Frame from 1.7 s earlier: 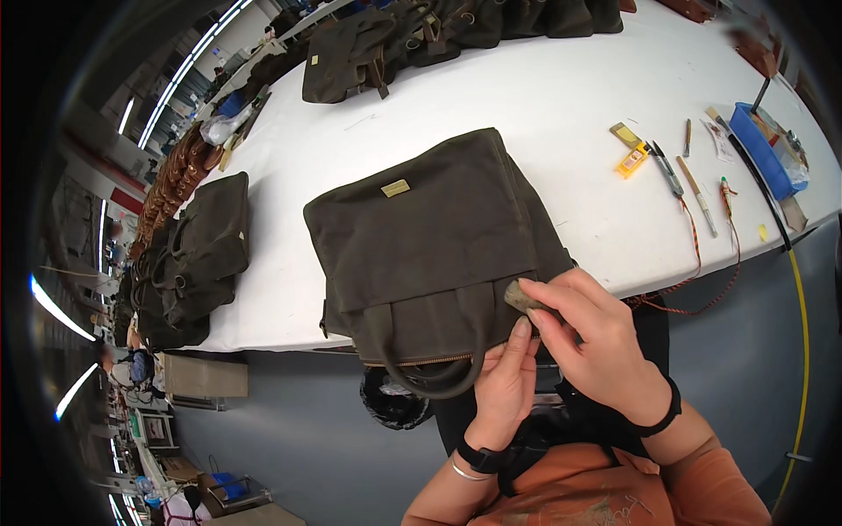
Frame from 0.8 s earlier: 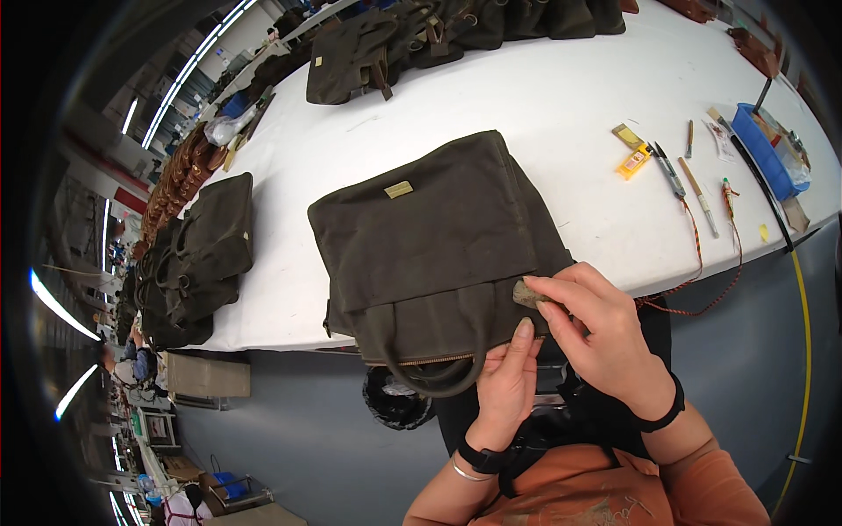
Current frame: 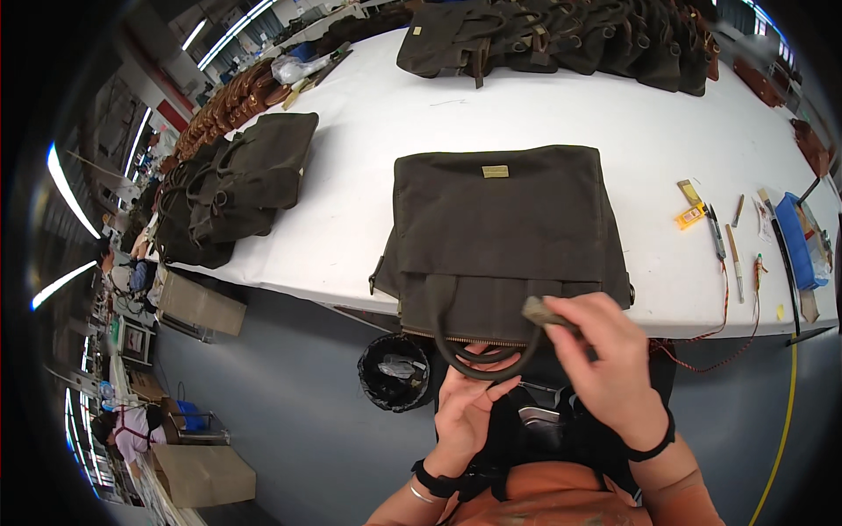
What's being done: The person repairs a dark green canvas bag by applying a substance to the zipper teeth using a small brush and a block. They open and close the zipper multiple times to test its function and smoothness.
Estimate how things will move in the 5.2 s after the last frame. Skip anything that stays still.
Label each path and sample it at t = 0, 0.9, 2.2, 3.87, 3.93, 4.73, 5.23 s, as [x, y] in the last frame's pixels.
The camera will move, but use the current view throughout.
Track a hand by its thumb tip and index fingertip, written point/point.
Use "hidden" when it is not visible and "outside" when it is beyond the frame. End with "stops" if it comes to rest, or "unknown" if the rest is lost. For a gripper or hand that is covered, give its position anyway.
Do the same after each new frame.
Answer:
dark green canvas bag: [500, 247] [504, 240] [503, 234] [488, 234] [501, 229] [502, 222] [499, 207]
gray-brown oblong block: [539, 312] [493, 348] [679, 262] stops
flat yellow rectangular block: [689, 193] [689, 193] [689, 193] [689, 193] [689, 193] [688, 184] [445, 266]
left hand: [480, 378]/[487, 339] [486, 385]/[476, 382] [457, 342]/[508, 352] [393, 291]/[403, 319] [389, 294]/[404, 320] [441, 307]/[440, 313] [451, 285]/[458, 280]
right hand: [561, 326]/[559, 298] [524, 350]/[516, 334] [590, 319]/[586, 343] [587, 343]/[587, 338] [594, 337]/[593, 329] [684, 185]/[694, 182] [461, 265]/[473, 252]

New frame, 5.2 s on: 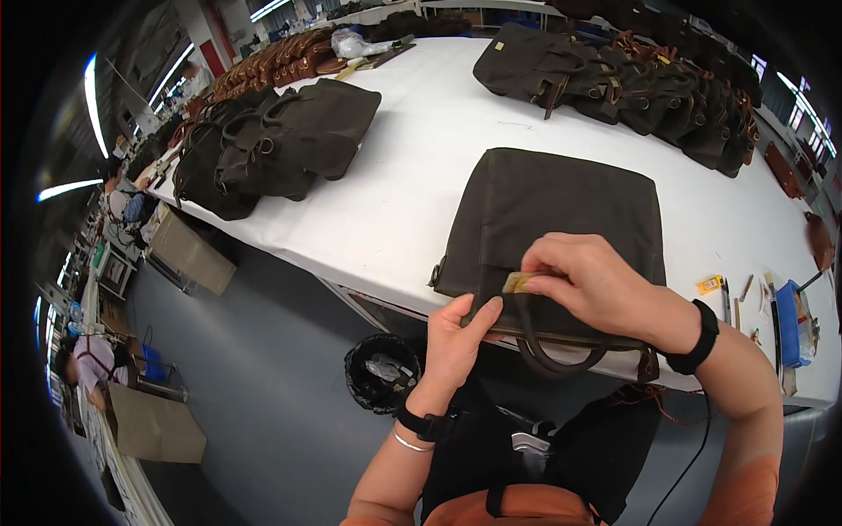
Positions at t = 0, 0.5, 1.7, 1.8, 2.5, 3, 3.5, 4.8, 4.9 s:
dark green canvas bag: [559, 239] [553, 236] [552, 246] [550, 246] [555, 250] [552, 250] [551, 250] [540, 254] [541, 254]
flat yellow rectangular block: [518, 283] [464, 291] [545, 339] [548, 344] [501, 332] [490, 308] [493, 306] [688, 316] [688, 316]
left hand: [498, 302]/[503, 298] [498, 312]/[503, 301] [447, 307]/[454, 311] [442, 305]/[451, 313] [459, 303]/[438, 282] [483, 323]/[427, 263] [483, 329]/[420, 265] [422, 302]/[427, 312] [425, 302]/[430, 314]
right hand: [528, 285]/[541, 275] [481, 291]/[488, 282] [557, 338]/[566, 331] [560, 348]/[570, 339] [503, 338]/[515, 336] [497, 308]/[509, 308] [501, 306]/[512, 305] [661, 328]/[662, 325] [649, 332]/[650, 331]

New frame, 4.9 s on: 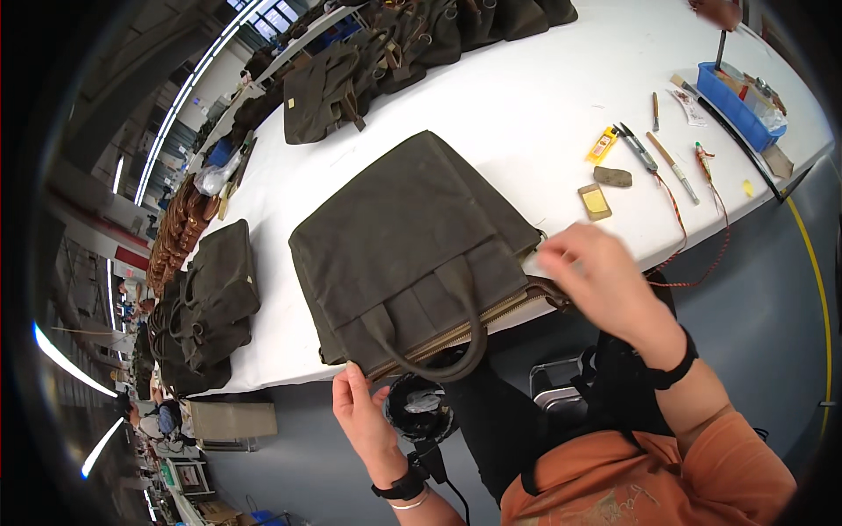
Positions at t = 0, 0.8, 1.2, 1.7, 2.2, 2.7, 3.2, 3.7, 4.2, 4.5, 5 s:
left hand: [347, 367]/[363, 369] [342, 363]/[365, 389] [361, 370]/[355, 361] [366, 360]/[357, 349] [441, 380]/[407, 350] [386, 354]/[376, 331] [326, 265]/[347, 262] [402, 353]/[382, 297] [369, 287]/[372, 293] [376, 274]/[381, 290] [363, 295]/[365, 295]
right hand: [547, 257]/[554, 252] [535, 305]/[546, 309] [538, 306]/[545, 305] [528, 285]/[530, 283] [536, 299]/[532, 292] [548, 290]/[554, 277] [552, 276]/[518, 247] [531, 240]/[527, 230] [505, 201]/[539, 226] [501, 198]/[526, 223] [508, 205]/[534, 237]

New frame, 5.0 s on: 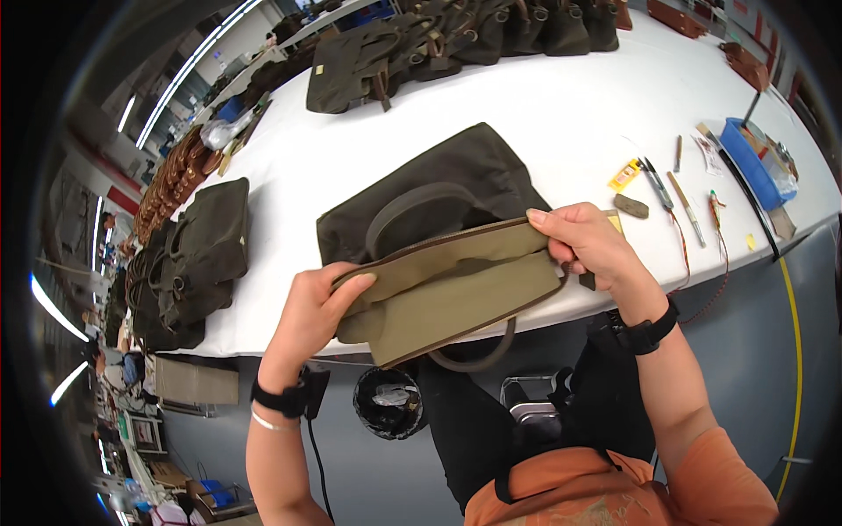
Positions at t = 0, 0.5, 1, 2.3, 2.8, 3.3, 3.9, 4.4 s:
dark green canvas bag: [437, 239] [421, 245] [431, 252] [420, 260] [429, 252] [429, 255] [416, 253] [413, 252]
left hand: [366, 278]/[365, 278] [318, 341]/[321, 297] [508, 335]/[516, 298] [513, 319]/[509, 296] [491, 328]/[489, 303] [487, 336]/[492, 324] [482, 337]/[482, 323] [484, 337]/[479, 318]
right hand: [530, 215]/[549, 251] [548, 297]/[541, 298] [544, 331]/[538, 319] [543, 313]/[543, 304] [514, 355]/[517, 344] [531, 291]/[534, 281] [460, 252]/[466, 242] [452, 260]/[461, 252]

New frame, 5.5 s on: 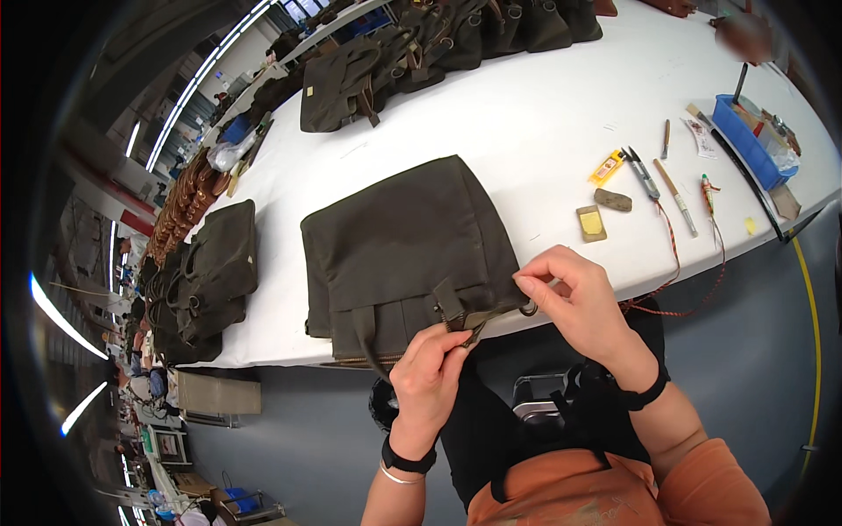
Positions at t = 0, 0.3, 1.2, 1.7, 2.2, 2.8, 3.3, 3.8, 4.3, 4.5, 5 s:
flat yellow rectangular block: [591, 224] [598, 214] [617, 202] [596, 205] [588, 222] [519, 332] [505, 326] [505, 348] [503, 331] [517, 365] [504, 326]
left hand: [468, 342]/[464, 333] [480, 336]/[476, 323] [494, 318]/[486, 308] [484, 312]/[475, 308] [469, 323]/[460, 317] [485, 331]/[480, 325] [492, 336]/[490, 335] stops
right hand: [527, 279]/[526, 279] [597, 225]/[601, 209] [626, 201]/[623, 185] [605, 207]/[605, 188] [589, 225]/[589, 210] [521, 316]/[528, 313] [509, 310]/[521, 325] [511, 323]/[522, 335] [508, 318]/[522, 326] [517, 343]/[531, 350] [505, 312]/[521, 320]

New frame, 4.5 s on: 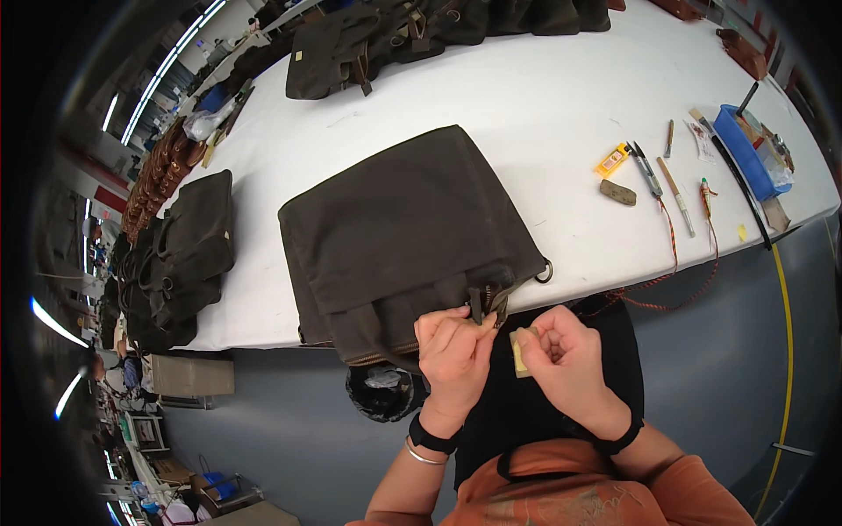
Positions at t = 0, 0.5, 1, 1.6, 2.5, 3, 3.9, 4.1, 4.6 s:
flat yellow rectangular block: [521, 354] [508, 314] [506, 341] [617, 220] stops
small brown-handled brush: [670, 138] [670, 138] [670, 138] [670, 138] [780, 106] [784, 134] [588, 264] [567, 275] [553, 283]
left hand: [490, 325]/[490, 321] [489, 325]/[489, 325] [483, 329]/[482, 329] [482, 328]/[475, 326] [480, 329]/[477, 322] [474, 329]/[473, 321] [493, 328]/[487, 322] stops
right hand: [519, 331]/[533, 338] [507, 298]/[523, 307] [510, 317]/[525, 323] [640, 202]/[644, 201] [768, 109]/[768, 112] [779, 136]/[779, 137] [558, 273]/[549, 279] [537, 285]/[527, 294] [521, 296]/[524, 295]

